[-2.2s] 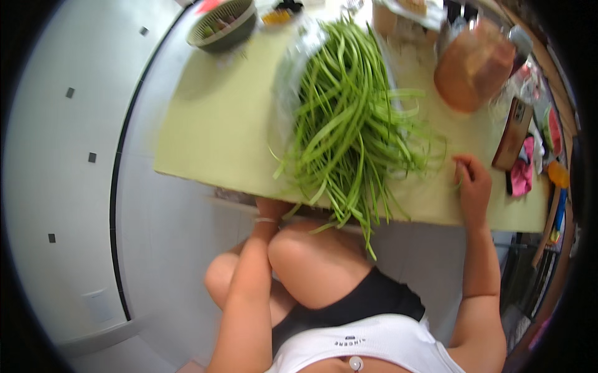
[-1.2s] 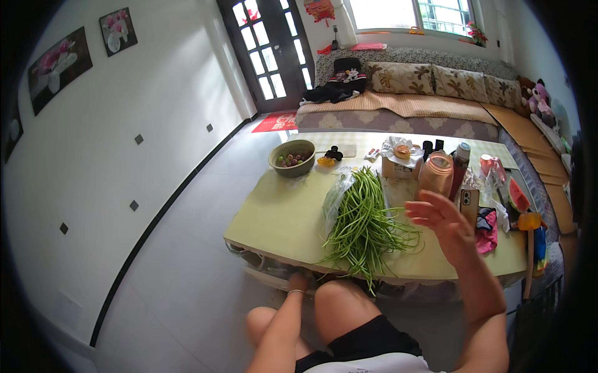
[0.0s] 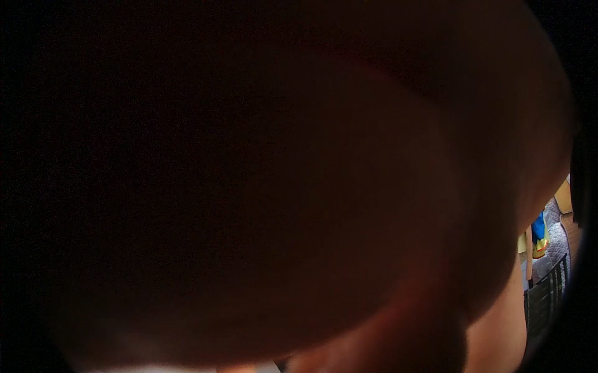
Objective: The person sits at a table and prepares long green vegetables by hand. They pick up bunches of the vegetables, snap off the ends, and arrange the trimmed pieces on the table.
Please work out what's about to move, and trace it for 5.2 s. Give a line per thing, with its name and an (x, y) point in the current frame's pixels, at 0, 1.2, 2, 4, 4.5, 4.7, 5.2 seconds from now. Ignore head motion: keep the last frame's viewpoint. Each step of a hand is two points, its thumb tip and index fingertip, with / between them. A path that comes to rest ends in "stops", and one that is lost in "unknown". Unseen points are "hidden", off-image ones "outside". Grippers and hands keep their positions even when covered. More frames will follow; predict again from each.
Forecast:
left hand: (249, 271)/(251, 272) (269, 254)/(268, 239) (293, 251)/(292, 247) unknown
right hand: (262, 222)/(260, 218) (267, 220)/(268, 224) (282, 220)/(283, 228) unknown

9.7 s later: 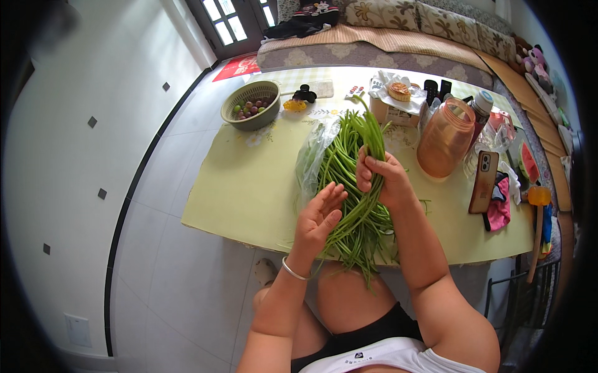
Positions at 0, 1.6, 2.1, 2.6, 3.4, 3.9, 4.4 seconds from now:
bunch of long green stalks: (376, 173) (320, 224) (238, 239) (231, 220) (239, 214) (244, 216) (249, 215)
left hand: (337, 211)/(333, 183) (203, 238)/(212, 233) (184, 243)/(195, 234) (243, 241)/(243, 225) (232, 212)/(247, 215) (225, 218)/(236, 209) (238, 217)/(247, 213)
right hand: (368, 159)/(361, 158) (316, 210)/(298, 203) (222, 235)/(221, 227) (219, 220)/(219, 219) (236, 203)/(233, 207) (238, 205)/(233, 206) (240, 209)/(238, 210)

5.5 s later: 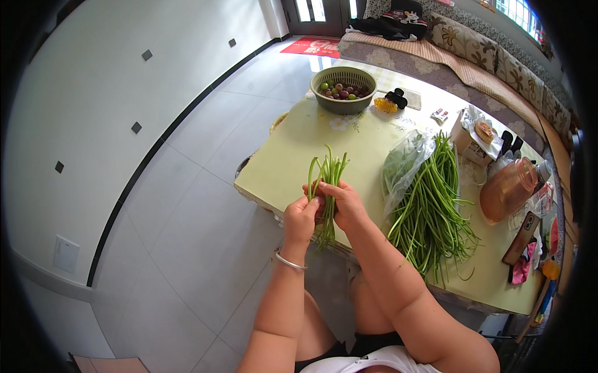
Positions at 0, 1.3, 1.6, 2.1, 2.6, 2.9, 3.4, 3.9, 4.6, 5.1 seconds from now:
bunch of long green stalks: (327, 196) (326, 196) (322, 200) (321, 198) (323, 203) (314, 201) (315, 204) (322, 198) stops
left hand: (315, 197)/(322, 203) (309, 191)/(315, 190) (306, 191)/(310, 195) (319, 192)/(320, 193) (293, 191)/(296, 193) (289, 188)/(295, 191) (293, 188)/(293, 193) (323, 196)/(323, 195) (322, 192)/(323, 192) (327, 197)/(324, 196)
right hand: (323, 182)/(318, 182) (325, 184)/(318, 184) (329, 179)/(322, 178) (323, 185)/(318, 182) (325, 184)/(321, 186) (309, 196)/(308, 203) (317, 189)/(312, 197) (322, 182)/(316, 184) (326, 180)/(316, 181) (332, 177)/(323, 180)

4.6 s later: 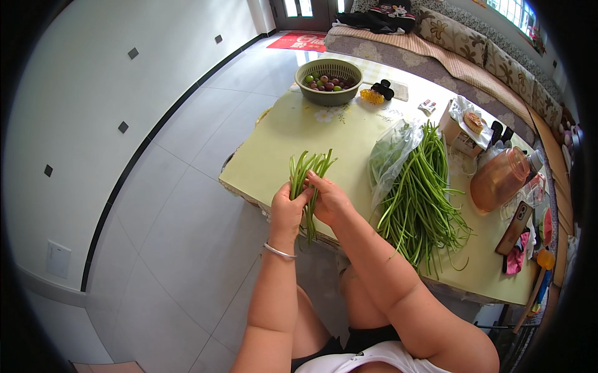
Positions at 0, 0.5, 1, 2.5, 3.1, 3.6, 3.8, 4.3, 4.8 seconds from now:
bunch of long green stalks: (305, 191) (308, 193) (305, 192) (336, 202) (351, 204) (351, 208) (353, 207) (351, 205) (343, 201)
clear plastic bag: (392, 154) (392, 154) (392, 154) (392, 154) (382, 152) (376, 158) (374, 159) (370, 157) (370, 157)
left hand: (308, 184)/(309, 184) (313, 190)/(310, 188) (309, 189)/(307, 192) (342, 195)/(346, 209) (362, 203)/(378, 201) (363, 206)/(377, 202) (363, 204)/(376, 196) (360, 197)/(368, 198) (351, 193)/(357, 196)
right hand: (311, 172)/(302, 173) (318, 169)/(308, 172) (313, 170)/(303, 173) (434, 138)/(426, 127) (389, 107)/(386, 103) (388, 122)/(386, 121) (374, 130)/(369, 123) (409, 138)/(422, 145) (394, 170)/(402, 174)

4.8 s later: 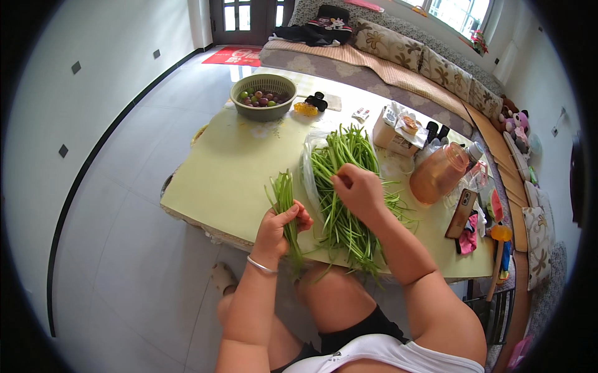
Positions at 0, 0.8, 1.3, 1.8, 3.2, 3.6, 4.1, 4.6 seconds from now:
bunch of long green stalks: (287, 214) (275, 215) (272, 215) (276, 213) (264, 218) (268, 218) stops
left hand: (294, 205)/(300, 207) (279, 201)/(283, 192) (276, 198)/(287, 192) (283, 201)/(292, 193) (261, 198)/(273, 195) (267, 199)/(277, 196) (273, 199)/(286, 194) (273, 200)/(285, 196)
right hand: (334, 178)/(342, 181) (348, 170)/(360, 162) (351, 165)/(360, 163) (337, 181)/(342, 174) (344, 172)/(354, 172) (332, 186)/(345, 180) (333, 179)/(343, 176) (326, 186)/(335, 177)

